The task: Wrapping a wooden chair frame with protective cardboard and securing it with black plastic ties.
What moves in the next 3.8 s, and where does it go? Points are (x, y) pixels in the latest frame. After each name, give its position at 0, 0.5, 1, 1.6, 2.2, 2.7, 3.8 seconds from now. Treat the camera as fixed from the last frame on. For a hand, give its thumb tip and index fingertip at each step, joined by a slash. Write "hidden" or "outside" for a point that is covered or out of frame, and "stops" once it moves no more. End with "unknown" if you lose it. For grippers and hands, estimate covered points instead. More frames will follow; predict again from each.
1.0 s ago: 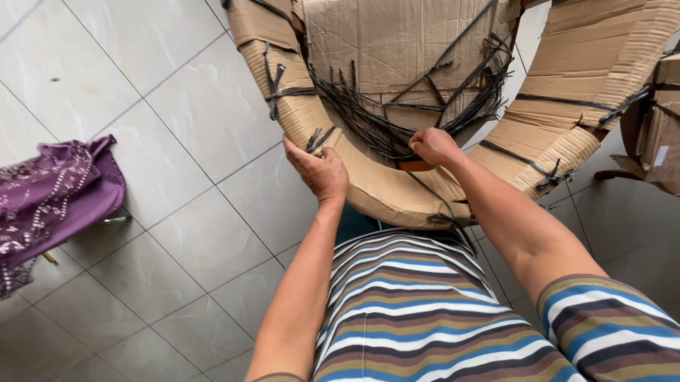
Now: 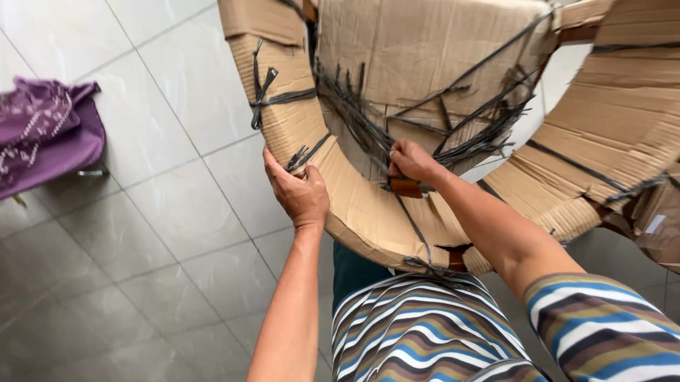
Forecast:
black plastic tie: hidden (504, 171) (453, 241) (518, 226) (502, 199) (526, 256) (488, 182)
left hand: (309, 167)/(267, 148) (308, 161)/(255, 146) (399, 185)/(418, 195) (327, 187)/(351, 194) (268, 194)/(271, 201) (349, 219)/(343, 229) (338, 198)/(336, 193)
right hand: (390, 153)/(391, 156) (546, 106)/(521, 104) (471, 249)/(465, 252) (597, 234)/(586, 243) (665, 184)/(659, 199) (375, 277)/(357, 256) (367, 174)/(366, 176)

